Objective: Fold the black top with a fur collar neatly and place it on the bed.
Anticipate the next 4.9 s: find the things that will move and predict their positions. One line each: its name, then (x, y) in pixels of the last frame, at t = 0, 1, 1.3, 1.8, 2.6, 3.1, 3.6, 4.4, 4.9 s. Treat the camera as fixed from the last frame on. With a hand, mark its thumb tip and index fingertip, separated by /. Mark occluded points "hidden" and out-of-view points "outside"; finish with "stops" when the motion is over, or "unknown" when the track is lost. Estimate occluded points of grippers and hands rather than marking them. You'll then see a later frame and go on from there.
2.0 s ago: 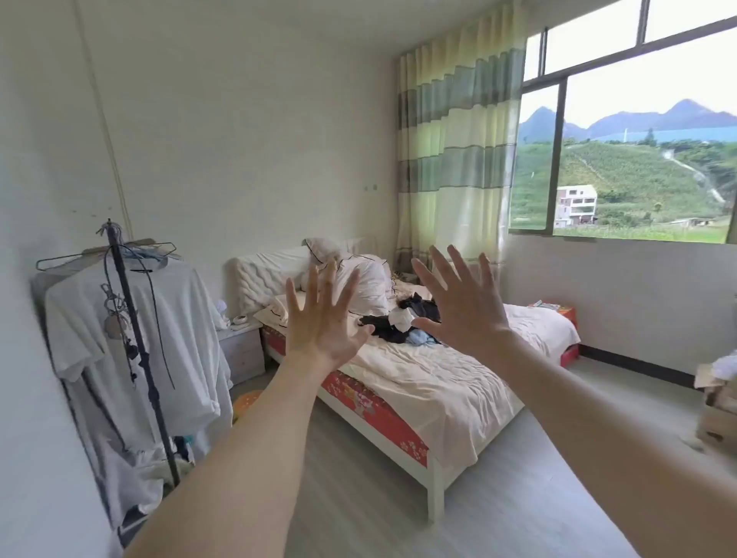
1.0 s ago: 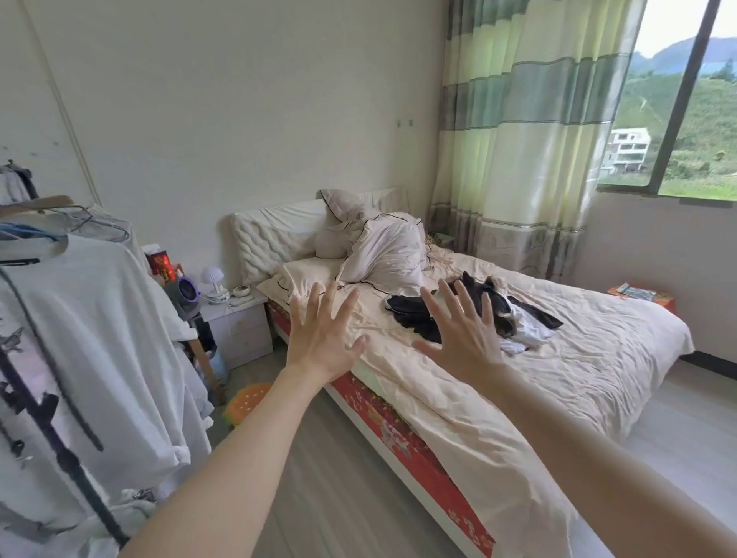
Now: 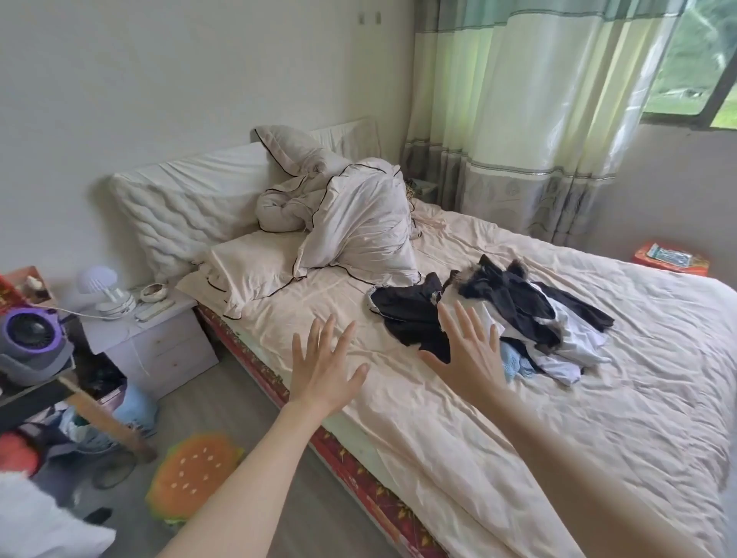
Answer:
black top with fur collar: (509, 297) (509, 297) (504, 296) (494, 291) (471, 283) (397, 279) (358, 287) (351, 304) (355, 305)
left hand: (366, 358)/(350, 316) (421, 303)/(427, 290) (434, 294)/(441, 285) (463, 288)/(464, 285) (446, 257)/(455, 236) (386, 225)/(388, 224) (352, 257)/(353, 245) (341, 247)/(342, 242) (345, 242)/(346, 243)
right hand: (419, 346)/(442, 297) (465, 281)/(474, 280) (467, 284)/(471, 286) (478, 292)/(475, 288) (462, 238)/(455, 222) (412, 207)/(404, 195) (361, 214)/(358, 211) (374, 244)/(377, 243) (361, 237)/(359, 233)

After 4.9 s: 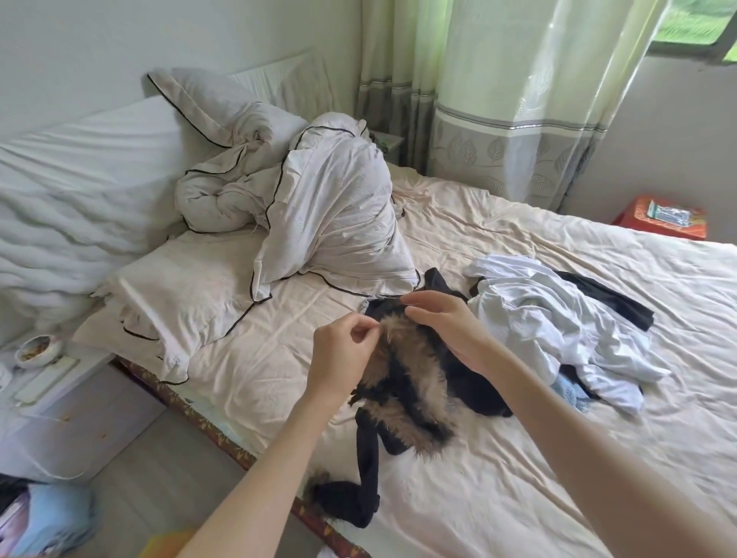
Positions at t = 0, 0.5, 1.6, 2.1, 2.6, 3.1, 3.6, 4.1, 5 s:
black top with fur collar: (394, 408) (373, 423) (364, 435) (362, 440) (359, 429) (351, 425) (377, 405) (356, 405) (333, 374)
left hand: (378, 325)/(380, 327) (379, 331)/(379, 334) (356, 347)/(358, 352) (363, 372)/(360, 341) (337, 342)/(342, 339) (299, 358)/(295, 359) (349, 353)/(336, 355) (361, 333)/(368, 299) (313, 279)/(315, 272)
right hand: (405, 310)/(398, 300) (406, 374)/(403, 368) (393, 395)/(391, 376) (375, 344)/(368, 345) (398, 384)/(394, 351) (399, 355)/(398, 357) (427, 314)/(428, 317) (388, 324)/(385, 324) (375, 350)/(382, 346)

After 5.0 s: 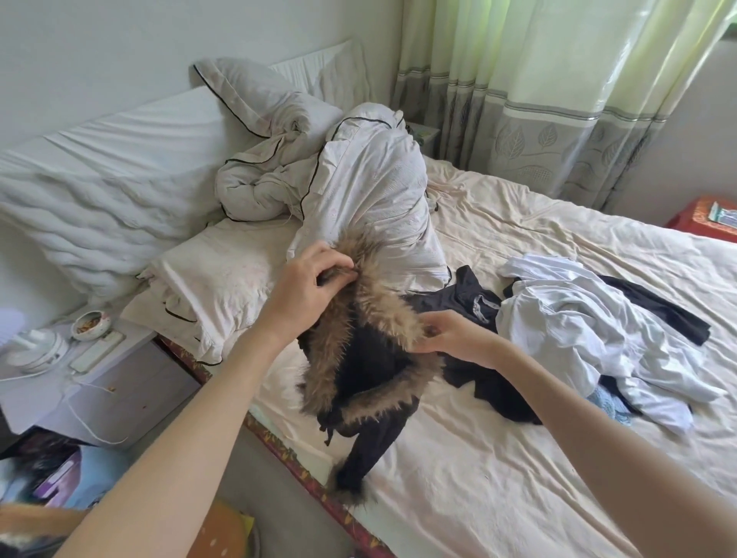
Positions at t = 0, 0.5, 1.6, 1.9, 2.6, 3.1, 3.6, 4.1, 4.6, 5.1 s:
black top with fur collar: (366, 370) (410, 361) (387, 472) outside (366, 376) (366, 361) (362, 355) (365, 368) (365, 369) (371, 386)
left hand: (350, 274)/(352, 267) (343, 280)/(341, 268) (247, 378)/(255, 353) (220, 442)/(233, 395) (296, 310)/(294, 302) (313, 302)/(313, 294) (310, 314)/(305, 304) (320, 405)/(314, 405) (310, 425)/(308, 428) (309, 459)/(308, 457)
right hand: (408, 349)/(416, 345) (443, 275)/(473, 272) (507, 354)/(515, 349) (533, 411)/(555, 412) (402, 290)/(412, 291) (387, 291)/(393, 292) (382, 305)/(386, 294) (419, 402)/(430, 394) (433, 409)/(437, 416) (431, 424)/(438, 415)

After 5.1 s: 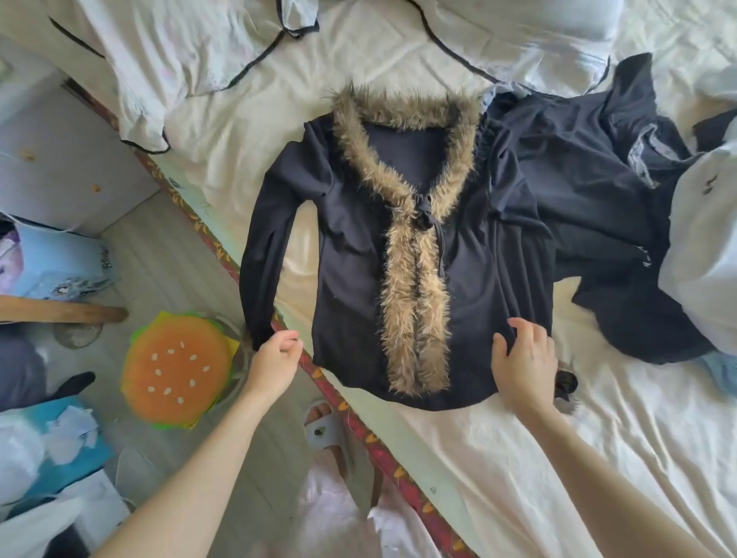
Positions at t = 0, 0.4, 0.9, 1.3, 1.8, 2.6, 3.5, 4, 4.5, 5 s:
black top with fur collar: (415, 253) (417, 252) (386, 232) (361, 217) (348, 222) (337, 220) (396, 234) (428, 250) (433, 246) (434, 243)
left hand: (297, 339)/(298, 330) (249, 281)/(244, 265) (222, 246)/(212, 249) (191, 228)/(183, 243) (187, 223)/(185, 229) (167, 252)/(178, 253) (401, 205)/(407, 179) (386, 256)/(352, 218) (416, 272)/(363, 217) (518, 297)/(510, 268)
right hand: (500, 338)/(512, 324) (361, 286)/(368, 264) (324, 267)/(344, 243) (303, 253)/(315, 245) (231, 218)/(234, 222) (202, 230)/(196, 233) (410, 252)/(403, 243) (449, 327)/(458, 296) (504, 311)/(496, 308) (567, 300)/(533, 302)

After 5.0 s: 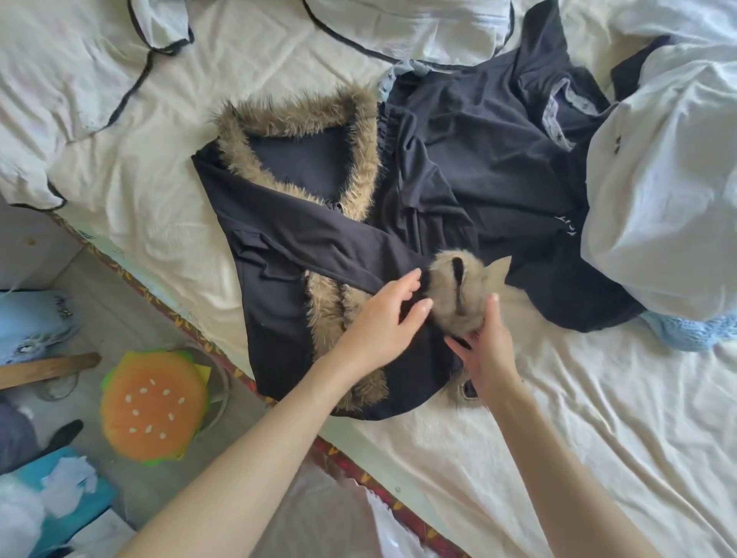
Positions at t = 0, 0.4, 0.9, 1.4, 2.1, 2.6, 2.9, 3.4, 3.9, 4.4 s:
black top with fur collar: (343, 259) (345, 255) (348, 260) (336, 261) (311, 246) (289, 239) (325, 250) (335, 260) (344, 259) (343, 263)
left hand: (427, 305)/(422, 272) (370, 299)/(378, 276) (343, 319)/(348, 315) (268, 297)/(275, 287) (213, 254)/(220, 246) (227, 251)/(216, 252) (231, 278)/(230, 285) (323, 308)/(322, 287) (419, 362)/(420, 330) (431, 297)/(434, 287)
right hand: (486, 293)/(459, 296) (442, 285)/(453, 286) (475, 350)/(470, 352) (410, 292)/(406, 297) (215, 164)/(230, 159) (205, 164)/(209, 150) (310, 264)/(315, 251) (383, 334)/(389, 304) (475, 330)/(486, 328) (543, 261)/(544, 263)

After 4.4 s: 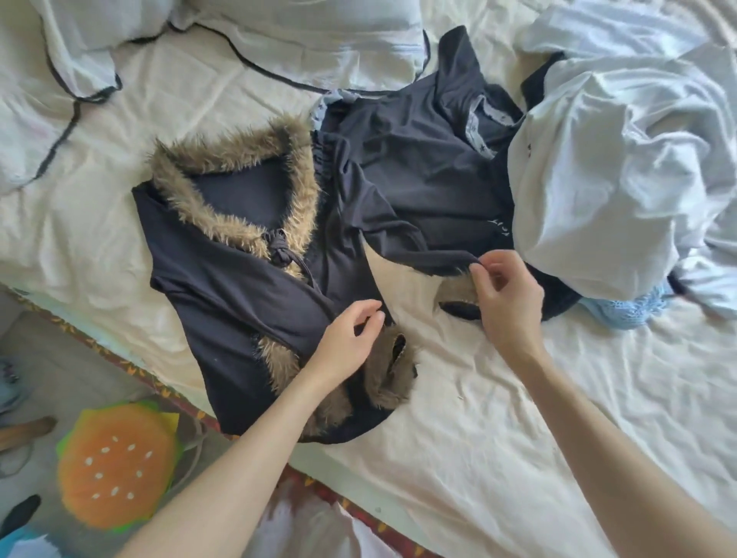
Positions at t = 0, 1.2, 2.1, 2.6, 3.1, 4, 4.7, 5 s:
black top with fur collar: (288, 288) (276, 287) (270, 283) (275, 277) (280, 277) (294, 278) (276, 277) (275, 280)
left hand: (379, 310)/(383, 300) (304, 296)/(308, 300) (219, 287)/(219, 289) (262, 275)/(265, 274) (233, 284)/(242, 288) (341, 152)/(333, 170) (249, 323)/(237, 317) (260, 364)/(244, 347)
right hand: (474, 263)/(475, 265) (355, 284)/(356, 290) (314, 232)/(302, 225) (340, 212)/(331, 212) (369, 221)/(357, 218) (378, 218)/(368, 219) (310, 320)/(306, 320) (296, 354)/(291, 353)

